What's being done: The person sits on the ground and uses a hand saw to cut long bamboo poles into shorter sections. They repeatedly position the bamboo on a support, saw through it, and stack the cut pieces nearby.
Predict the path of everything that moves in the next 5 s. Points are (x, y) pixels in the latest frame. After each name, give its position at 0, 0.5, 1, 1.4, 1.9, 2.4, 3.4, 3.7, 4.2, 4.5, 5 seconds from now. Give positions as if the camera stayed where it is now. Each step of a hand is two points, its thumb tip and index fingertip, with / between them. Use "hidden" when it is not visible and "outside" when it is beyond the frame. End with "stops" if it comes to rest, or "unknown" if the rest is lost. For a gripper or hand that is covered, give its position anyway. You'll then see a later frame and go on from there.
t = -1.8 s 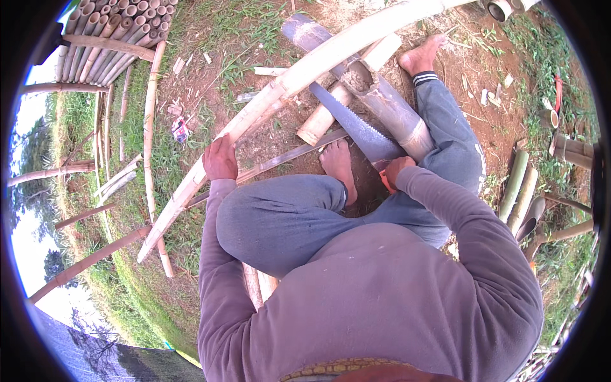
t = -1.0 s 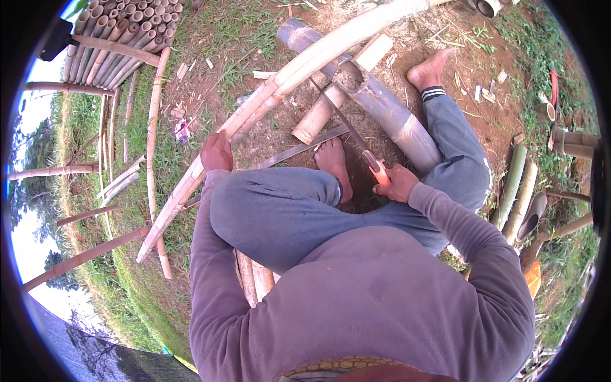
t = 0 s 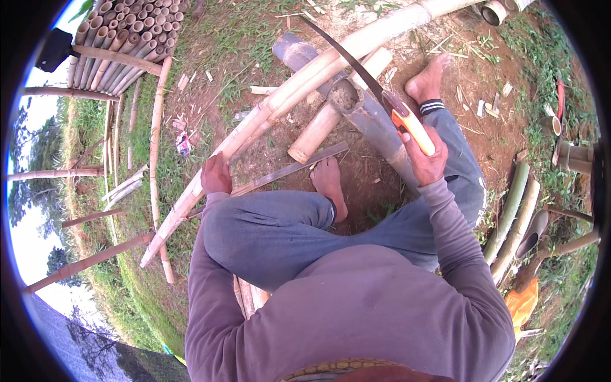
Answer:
hand saw with orange handle: (374, 88) (380, 95) (383, 100) (373, 84) (374, 86) (376, 93) (380, 95) (346, 56) (340, 53) (379, 90) (373, 84)
thin bamboo measuring strip: (256, 130) (257, 130) (259, 130) (276, 153) (290, 171) stops
left hand: (226, 164)/(221, 151) (226, 165)/(221, 152) (226, 167)/(221, 154) (243, 190)/(235, 177) (286, 115)/(278, 81) (298, 124)/(291, 97) (307, 101)/(295, 83) (306, 99)/(294, 81) (306, 97)/(294, 78) stops
right hand: (405, 134)/(408, 128) (409, 143)/(412, 139) (409, 146)/(411, 141) (401, 130)/(403, 127) (397, 133)/(403, 133) (402, 145)/(409, 137) (420, 139)/(424, 117) (387, 96)/(390, 76) (381, 88)/(383, 70) (415, 137)/(419, 115) (407, 120)/(410, 100)

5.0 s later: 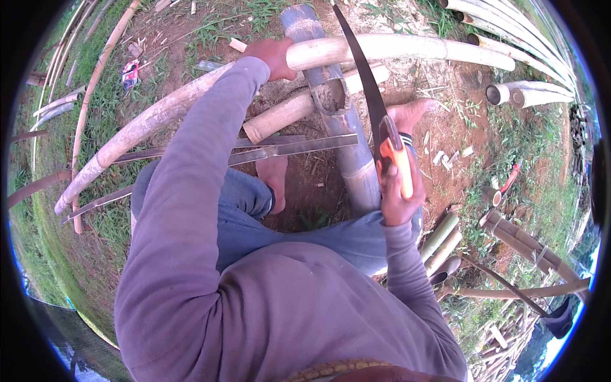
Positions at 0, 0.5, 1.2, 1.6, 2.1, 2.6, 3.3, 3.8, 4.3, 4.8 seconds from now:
hand saw with orange handle: (375, 105) (337, 51) (368, 84) (357, 45) (356, 40) (354, 32) (369, 106) (366, 95) (370, 100) (369, 91)
long pale bamboo pole: (297, 56) (283, 62) (303, 55) (306, 52) (307, 50) (307, 49) (298, 49) stops
left hand: (290, 75)/(289, 49) (276, 85)/(273, 55) (297, 72)/(292, 50) (298, 72)/(294, 47) (299, 71)/(294, 45) (298, 68)/(294, 44) (293, 70)/(290, 44) stops
right hand: (391, 155)/(400, 138) (348, 112)/(364, 95) (379, 145)/(386, 143) (370, 99)/(379, 100) (370, 96)/(378, 96) (365, 79)/(372, 81) (379, 166)/(384, 163) (377, 151)/(382, 148) (378, 160)/(386, 157) (383, 147)/(389, 145)

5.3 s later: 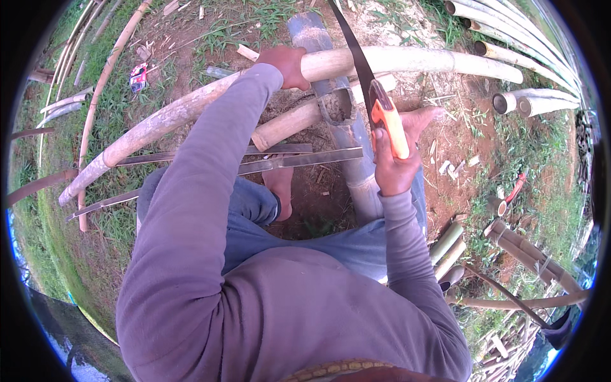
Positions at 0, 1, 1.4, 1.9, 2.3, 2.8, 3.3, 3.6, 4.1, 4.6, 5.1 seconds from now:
hand saw with orange handle: (364, 73) (374, 116) (378, 136) (375, 138) (364, 81) (366, 88) (361, 78) (363, 76) (366, 94) (361, 62) (364, 71)
long pale bamboo pole: (309, 66) (309, 59) (306, 58) (305, 57) (308, 55) (306, 54) (305, 54) (309, 55) (307, 58) (306, 60) (307, 67)
right hand: (378, 132)/(384, 131) (386, 174)/(400, 154) (389, 197)/(402, 176) (387, 198)/(398, 176) (377, 141)/(389, 124) (381, 149)/(394, 132) (374, 133)/(387, 116) (373, 134)/(388, 117) (379, 151)/(394, 133) (374, 112)/(389, 95) (370, 119)/(386, 102)

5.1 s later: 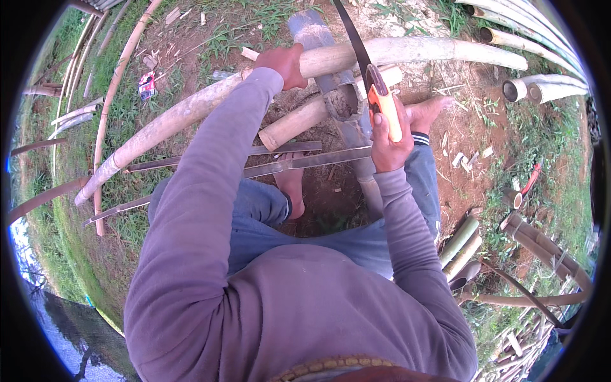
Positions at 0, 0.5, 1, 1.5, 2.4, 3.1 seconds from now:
hand saw with orange handle: (364, 63) (382, 118) (383, 123) (375, 106) (385, 135) (360, 50)
long pale bamboo pole: (308, 63) (305, 59) (304, 59) (304, 56) (304, 51) (308, 46)
right hand: (374, 111)/(390, 93) (395, 167)/(409, 146) (397, 176)/(409, 156) (389, 164)/(404, 145) (394, 181)/(408, 162) (371, 91)/(383, 77)

